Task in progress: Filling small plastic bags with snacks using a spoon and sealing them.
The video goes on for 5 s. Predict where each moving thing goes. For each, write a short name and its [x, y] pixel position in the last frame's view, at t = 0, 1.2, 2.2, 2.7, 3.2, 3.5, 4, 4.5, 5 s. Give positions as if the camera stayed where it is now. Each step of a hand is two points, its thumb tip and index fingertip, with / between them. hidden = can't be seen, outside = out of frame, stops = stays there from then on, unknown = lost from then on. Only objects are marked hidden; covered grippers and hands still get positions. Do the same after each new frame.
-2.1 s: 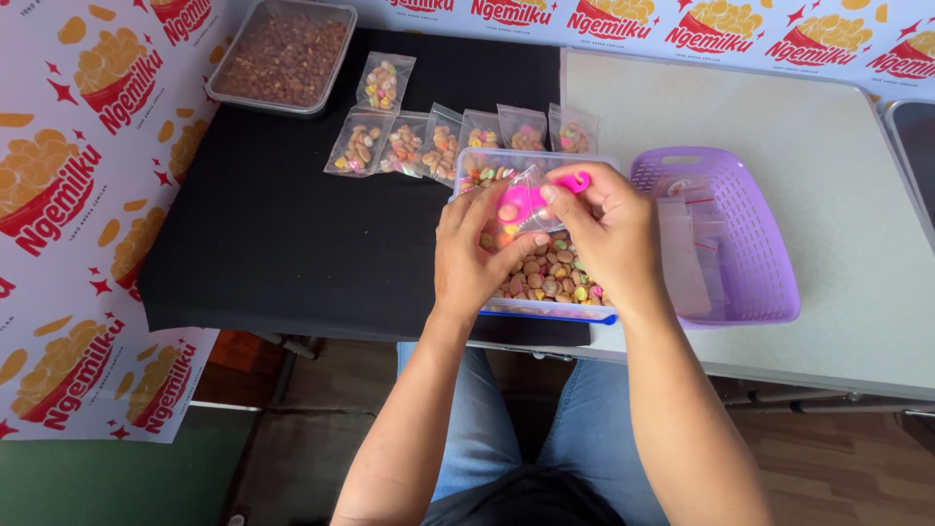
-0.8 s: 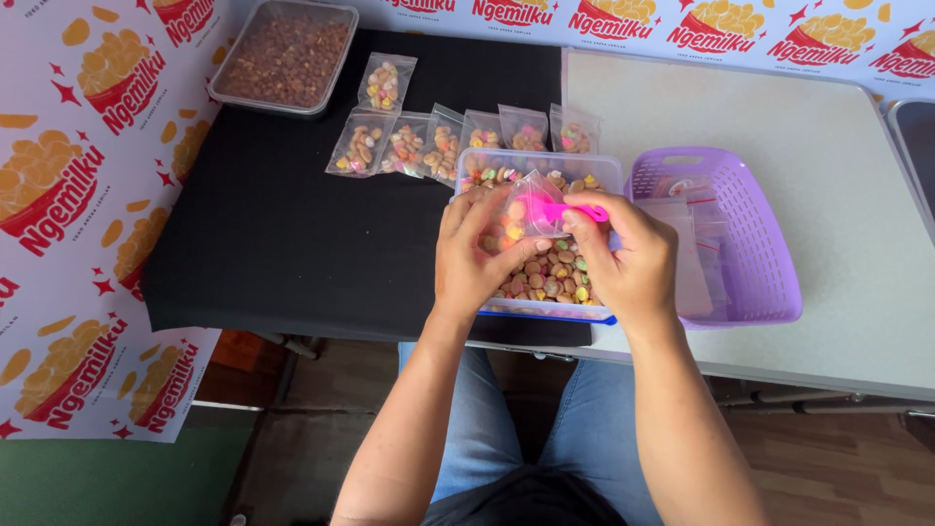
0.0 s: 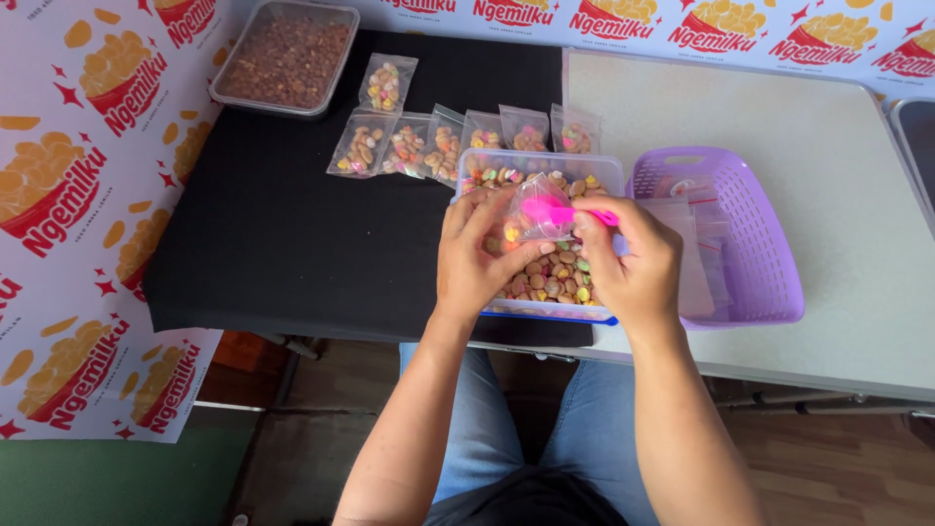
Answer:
pink plastic spoon: [567, 215] [576, 203] [565, 214] [558, 206] [564, 198] [593, 183] [616, 159] [589, 177] [558, 188]
left hand: [551, 252]/[514, 194] [544, 233]/[499, 180] [541, 232]/[497, 182] [540, 233]/[495, 181] [540, 231]/[495, 181] [543, 235]/[502, 183] [547, 239]/[509, 186] [550, 241]/[509, 185] [557, 251]/[516, 183]
right hand: [583, 208]/[576, 206] [588, 201]/[579, 193] [574, 208]/[571, 209] [568, 194]/[562, 205] [583, 184]/[568, 195] [620, 173]/[605, 169] [654, 143]/[637, 136] [624, 163]/[605, 157] [584, 179]/[573, 170]

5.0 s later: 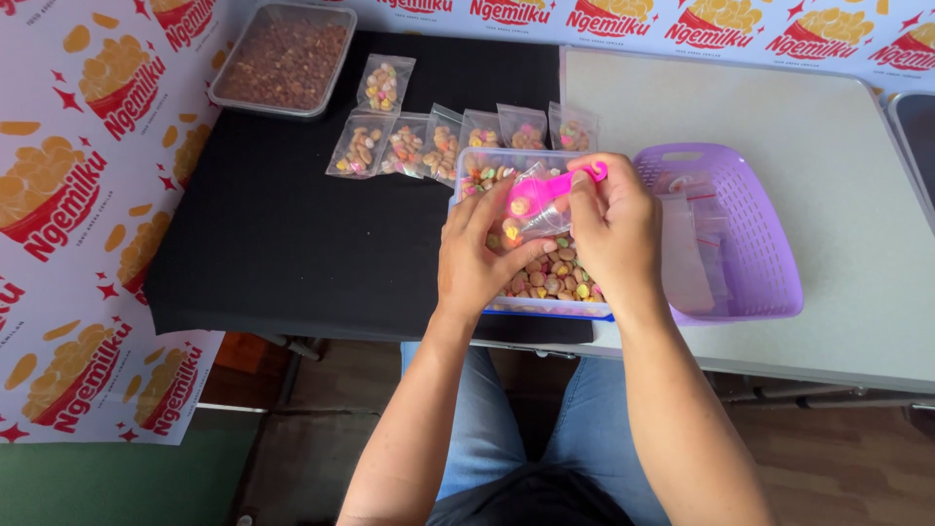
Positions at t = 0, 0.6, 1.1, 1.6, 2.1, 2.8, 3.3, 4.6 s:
pink plastic spoon: [557, 186] [550, 196] [553, 199] [573, 206] [567, 211] [615, 190] [588, 203] [539, 214]
small clear zip bag of colorful snacks: [524, 213] [523, 210] [520, 211] [525, 212] [528, 217] [521, 204] [507, 196] [509, 196]
left hand: [556, 249]/[515, 181] [550, 241]/[512, 184] [552, 240]/[512, 182] [554, 247]/[516, 185] [555, 251]/[521, 185] [545, 234]/[498, 178] [533, 223]/[485, 178] [531, 223]/[483, 176]
right hand: [583, 176]/[572, 168] [572, 190]/[563, 181] [579, 195]/[563, 190] [594, 211]/[579, 208] [590, 213]/[577, 212] [643, 194]/[634, 186] [607, 200]/[600, 193] [553, 187]/[551, 189]

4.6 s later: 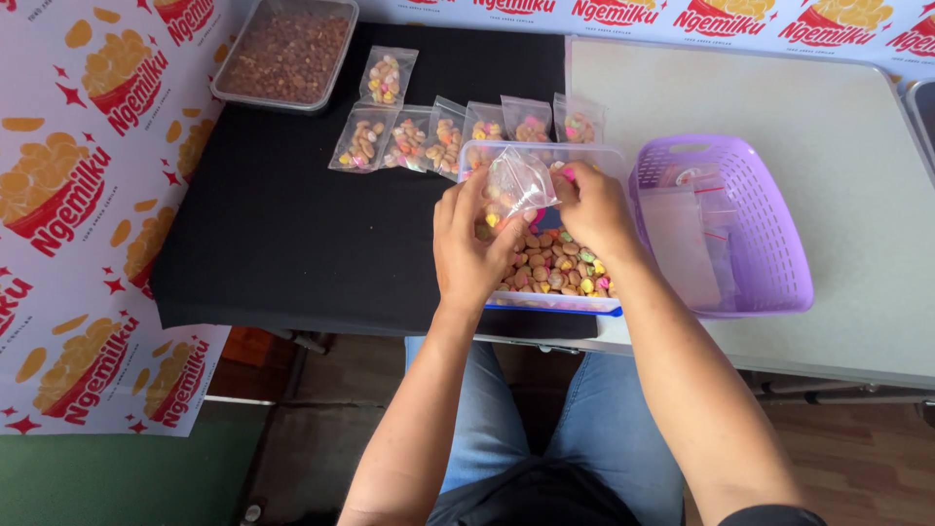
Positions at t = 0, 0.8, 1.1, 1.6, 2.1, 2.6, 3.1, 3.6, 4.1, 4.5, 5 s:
pink plastic spoon: [544, 207] [561, 194] [614, 152] [580, 162] [563, 174] [567, 223] [560, 261] hidden hidden hidden hidden
small clear zip bag of colorful snacks: [513, 190] [512, 188] [520, 192] [522, 199] [521, 200] [511, 191] [539, 190] [558, 222] [557, 257] [557, 264] [556, 271]
left hand: [535, 217]/[486, 169] [535, 214]/[488, 168] [536, 218]/[499, 179] [545, 226]/[507, 182] [544, 224]/[505, 178] [533, 214]/[487, 171] [568, 211]/[516, 171] [587, 237]/[538, 198] [558, 218]/[552, 218] [548, 218]/[545, 214] [556, 229]/[557, 207]
right hand: [558, 180]/[556, 182] [581, 178]/[566, 186] [647, 137]/[634, 137] [611, 137]/[593, 146] [588, 160]/[572, 156] [575, 237]/[557, 225] [570, 231]/[576, 202] [591, 186]/[588, 185] [596, 211]/[595, 213] [585, 216]/[584, 220] [577, 221]/[577, 223]

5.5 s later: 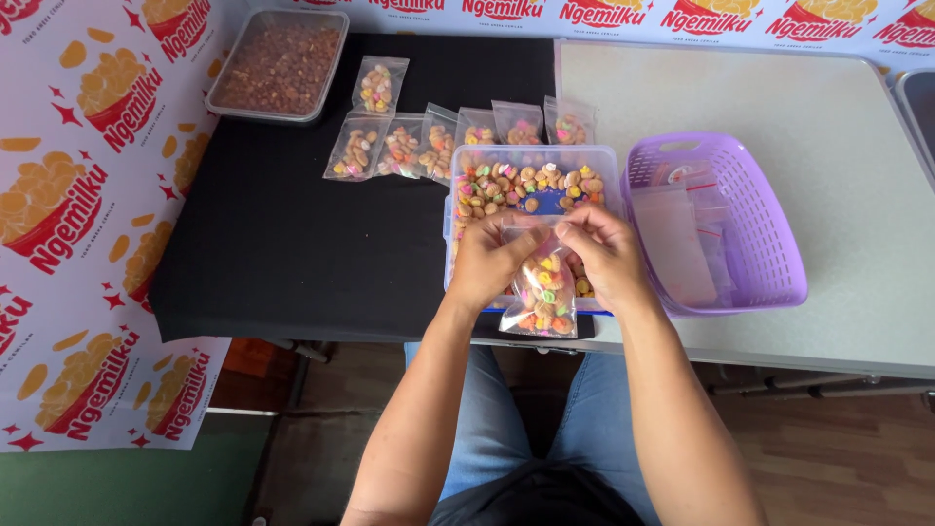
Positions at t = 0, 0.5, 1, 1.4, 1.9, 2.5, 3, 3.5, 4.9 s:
left hand: [544, 232]/[545, 222] [539, 232]/[538, 223] [545, 231]/[546, 223] [527, 221]/[537, 221] [532, 219]/[537, 219] [519, 211]/[521, 216] [522, 215]/[526, 219] [526, 226]/[531, 225] [542, 232]/[545, 226]

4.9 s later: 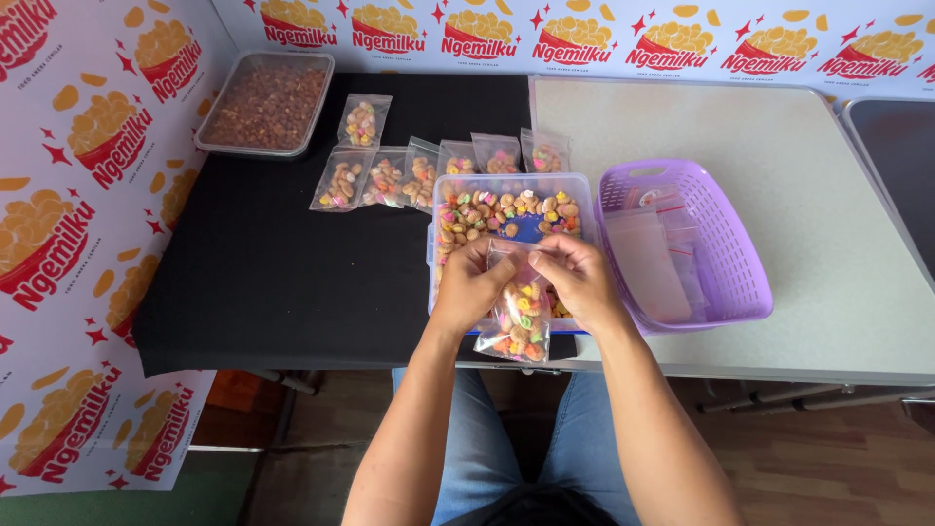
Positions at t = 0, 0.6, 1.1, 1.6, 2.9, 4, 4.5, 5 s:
left hand: [521, 255]/[524, 249] [507, 251]/[519, 247] [521, 255]/[521, 250] [503, 246]/[509, 249] [501, 240]/[506, 242] [523, 251]/[524, 243] [522, 252]/[525, 245] [515, 254]/[520, 248]

